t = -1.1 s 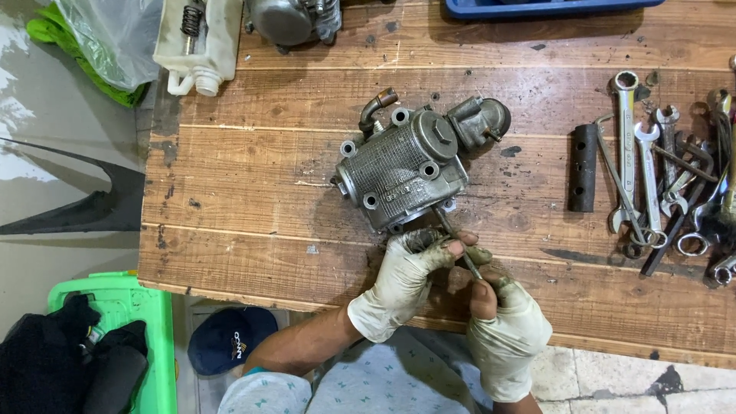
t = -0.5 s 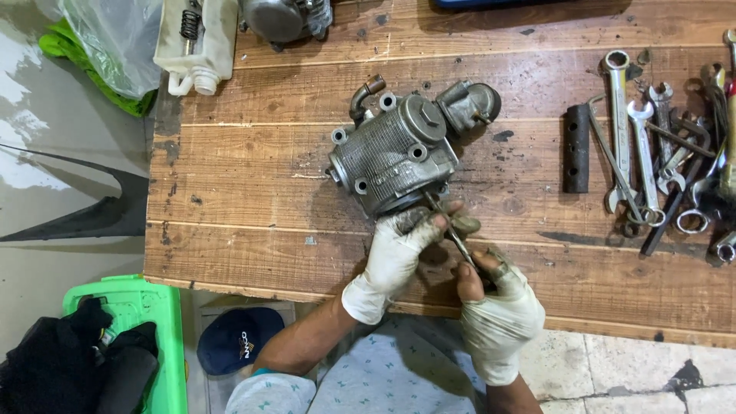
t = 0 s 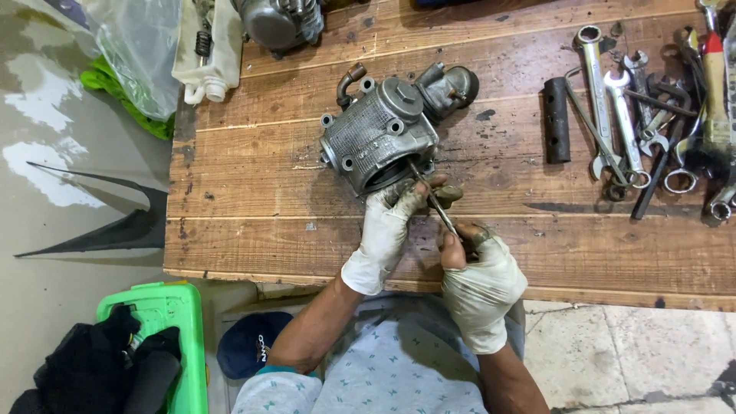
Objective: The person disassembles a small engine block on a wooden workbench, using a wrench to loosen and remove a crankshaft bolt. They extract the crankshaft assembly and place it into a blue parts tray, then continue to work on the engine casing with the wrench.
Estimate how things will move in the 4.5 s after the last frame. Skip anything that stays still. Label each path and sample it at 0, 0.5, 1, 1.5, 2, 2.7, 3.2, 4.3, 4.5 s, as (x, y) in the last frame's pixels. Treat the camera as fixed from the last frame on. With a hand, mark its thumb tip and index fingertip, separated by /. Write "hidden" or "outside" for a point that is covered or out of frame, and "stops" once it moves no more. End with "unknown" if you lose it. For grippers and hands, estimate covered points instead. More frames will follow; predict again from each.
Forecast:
left hand: (437, 178)/(447, 171) (436, 181)/(445, 173) (433, 179)/(446, 171) (424, 189)/(432, 183) (418, 180)/(431, 179) (416, 183)/(435, 181) (423, 187)/(439, 184) (424, 193)/(437, 191) (430, 197)/(434, 195)
right hand: (450, 230)/(460, 228) (450, 230)/(455, 229) (454, 224)/(457, 227) (452, 231)/(451, 233) (456, 234)/(460, 230) (456, 236)/(453, 242) (458, 232)/(455, 241) (453, 232)/(459, 245) (449, 232)/(456, 227)

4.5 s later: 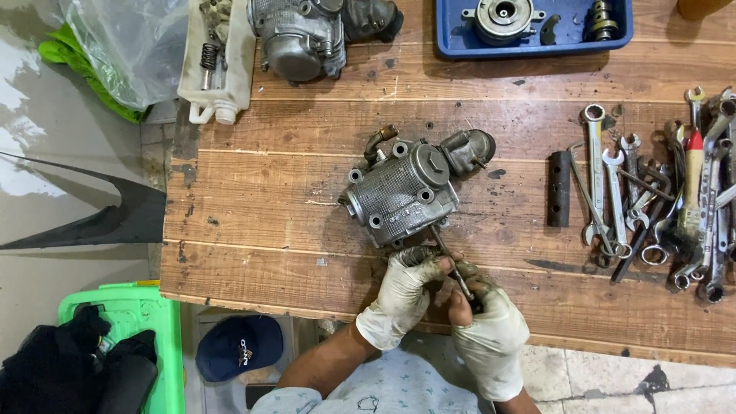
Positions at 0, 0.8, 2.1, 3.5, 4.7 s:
grey metal engine head with bent pipe: (406, 191) (407, 183) (395, 148) (388, 145) (390, 142)
thin metal rod tool: (453, 266) (448, 258) (422, 215) stops
left hand: (450, 261)/(452, 256) (431, 235)/(416, 192) (396, 190)/(337, 132) (415, 167)/(415, 139) (399, 157)/(413, 136)
right hand: (464, 292)/(468, 285) (470, 290)/(470, 299) (439, 246)/(433, 248) (438, 248)/(448, 269) (439, 244)/(447, 272)

